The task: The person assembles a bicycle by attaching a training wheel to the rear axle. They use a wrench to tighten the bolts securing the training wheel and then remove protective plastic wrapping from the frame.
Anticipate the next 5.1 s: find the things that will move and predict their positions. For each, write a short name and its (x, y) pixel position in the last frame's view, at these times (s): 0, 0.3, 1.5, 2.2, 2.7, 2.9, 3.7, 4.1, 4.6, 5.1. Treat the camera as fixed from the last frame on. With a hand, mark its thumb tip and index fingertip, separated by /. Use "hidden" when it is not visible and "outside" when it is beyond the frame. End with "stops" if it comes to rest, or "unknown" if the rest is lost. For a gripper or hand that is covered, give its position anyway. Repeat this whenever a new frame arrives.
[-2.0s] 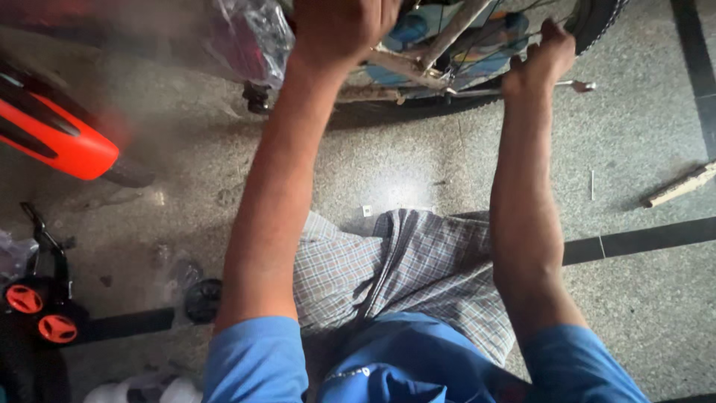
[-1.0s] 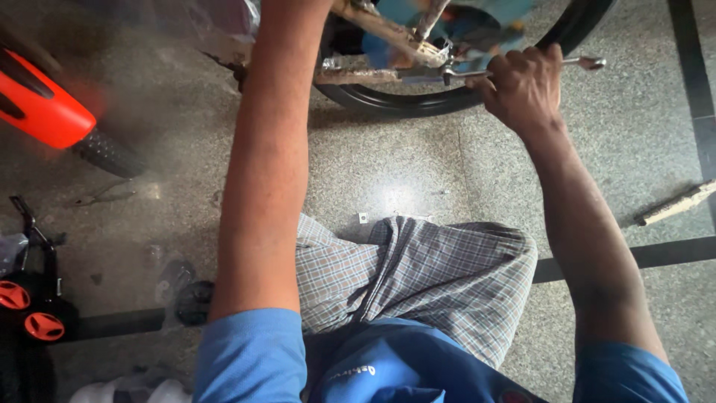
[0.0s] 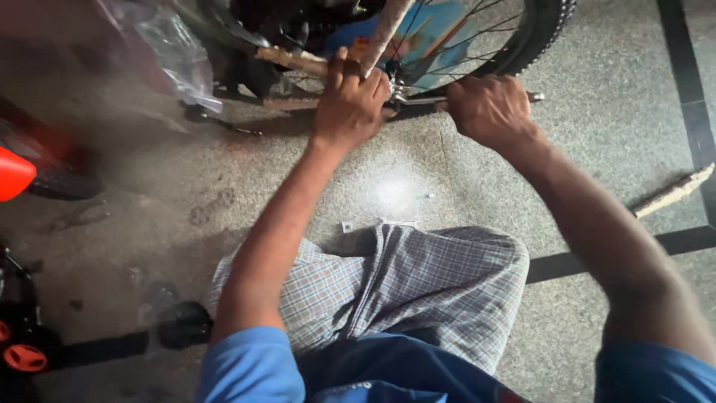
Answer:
long silver ring wrench: (470, 100) (453, 108) (463, 113) (463, 113) (458, 120) (472, 107) (470, 105) (467, 106) (473, 95) (476, 110)
bicycle with wrapped frame: (375, 69) (371, 70) (375, 74) (371, 75) (377, 69) (377, 72) (373, 73) (375, 73) (379, 65) (376, 84)
left hand: (391, 100)/(387, 75) (401, 119)/(383, 80) (405, 118)/(385, 86) (405, 114)/(384, 81) (406, 113)/(388, 81) (405, 112)/(389, 81) (404, 112)/(387, 81) (407, 117)/(385, 86) (407, 112)/(392, 82) (289, 91)/(278, 86)
right hand: (439, 108)/(463, 107) (431, 117)/(447, 108) (568, 71)/(561, 69) (628, 87)/(617, 70) (438, 115)/(456, 109) (440, 113)/(463, 105) (436, 110)/(458, 101) (529, 83)/(525, 89) (469, 74)/(478, 83) (434, 110)/(456, 100)

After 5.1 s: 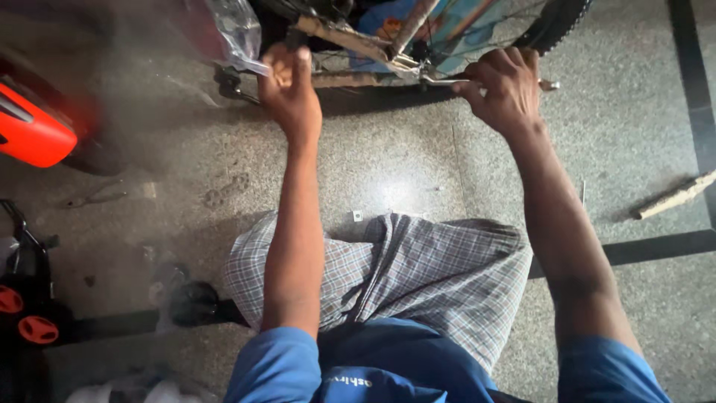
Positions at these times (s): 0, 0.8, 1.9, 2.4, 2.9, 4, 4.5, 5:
long silver ring wrench: (490, 83) (481, 82) (481, 82) (509, 84) (407, 221) (412, 216) stops
bicycle with wrapped frame: (396, 53) (401, 51) hidden hidden (412, 86) (417, 76) stops
small square metal washer: (357, 215) (357, 215) hidden hidden hidden (457, 97) (446, 94) (441, 90)
left hand: (311, 57)/(299, 54) (255, 74)/(267, 67) unknown
right hand: (452, 81)/(473, 72) (388, 65)/(390, 48) (400, 89)/(402, 90) (451, 104)/(455, 100) (364, 212)/(368, 206) (459, 100)/(458, 97) (451, 102)/(445, 103) (437, 97)/(444, 92)

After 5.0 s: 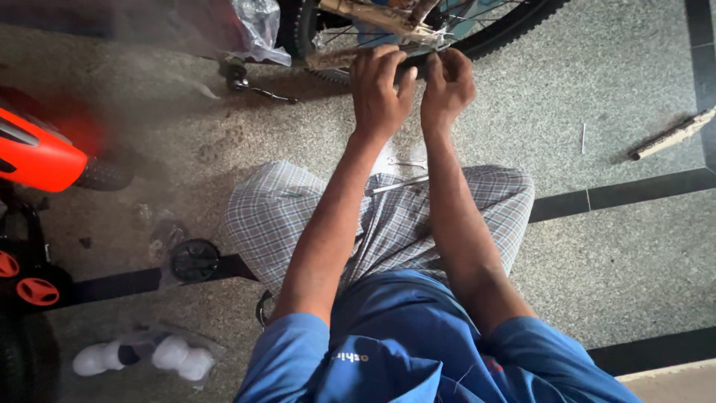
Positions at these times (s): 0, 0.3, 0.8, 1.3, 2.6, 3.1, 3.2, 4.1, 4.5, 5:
black and orange training wheel with bracket: (195, 260) (195, 260) (195, 260) (195, 260) (202, 165) (392, 141) (415, 152) (415, 156) (416, 144) (419, 152)
left hand: (414, 71)/(404, 55) (402, 83)/(393, 71) (364, 94)/(351, 84) (194, 217)/(184, 215) (206, 225)/(196, 214) (395, 130)/(387, 134) (413, 118)/(404, 120) (426, 71)/(402, 52) (427, 57)/(405, 46) (433, 59)/(414, 45)
right hand: (437, 56)/(445, 50) (436, 51)/(447, 49) (412, 68)/(427, 67) (203, 236)/(193, 227) (224, 232)/(207, 225) (405, 155)/(406, 138) (409, 155)/(413, 144) (419, 115)/(419, 105) (447, 135)/(441, 118) (449, 115)/(449, 113)

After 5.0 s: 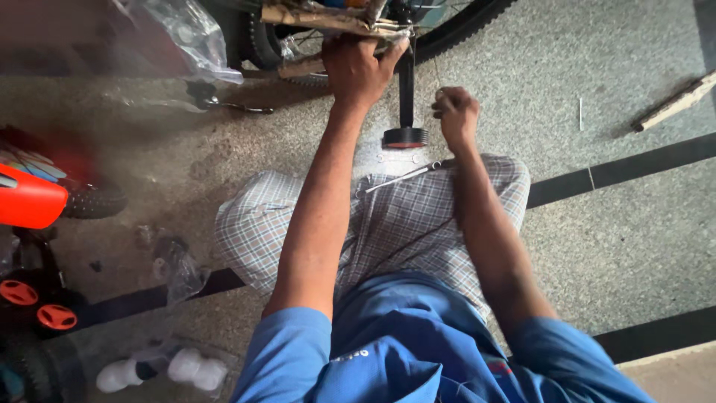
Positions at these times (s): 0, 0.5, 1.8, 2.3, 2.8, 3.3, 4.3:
black and orange training wheel with bracket: (405, 138) (381, 140) (379, 146) stops
small metal axle nut: (437, 105) (417, 50) (411, 41) (414, 44) stops
right hand: (440, 95)/(439, 93) (412, 57)/(424, 47) (420, 42)/(408, 62) (427, 41)/(408, 57) (426, 47)/(416, 48) (418, 55)/(422, 49) (430, 41)/(410, 61)

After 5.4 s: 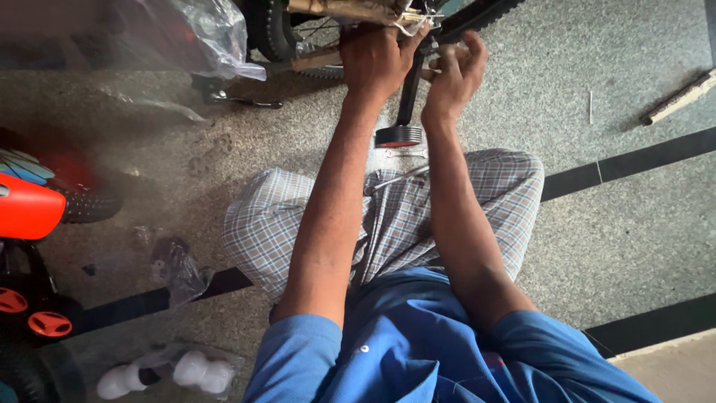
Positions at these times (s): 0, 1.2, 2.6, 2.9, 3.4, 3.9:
black and orange training wheel with bracket: (398, 137) (400, 135) (419, 129) (432, 124) stops
left hand: (427, 26)/(403, 26) (423, 19)/(403, 31) (412, 38)/(419, 30) stops
right hand: (454, 46)/(468, 28) (432, 68)/(461, 26) (435, 45)/(419, 60) (438, 47)/(418, 62) (440, 44)/(432, 54) (426, 46)/(421, 58)

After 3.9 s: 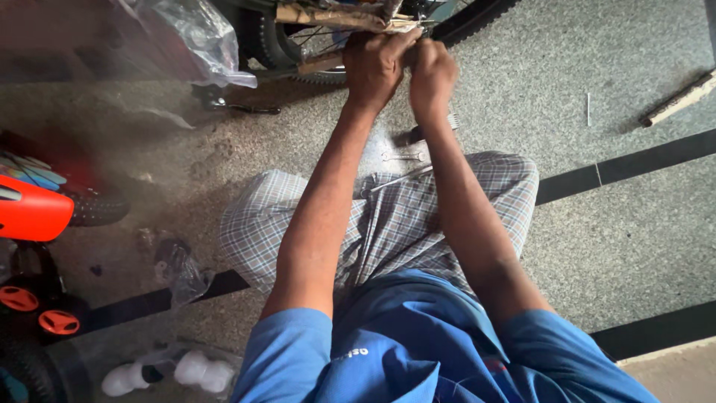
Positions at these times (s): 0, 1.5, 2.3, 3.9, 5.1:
left hand: (406, 39)/(419, 30) (410, 30)/(420, 19) (406, 38)/(409, 26) (398, 37)/(406, 20) unknown
right hand: (423, 46)/(417, 57) (432, 27)/(418, 42) (407, 56)/(412, 35) (430, 168)/(440, 161) (380, 178)/(381, 178)

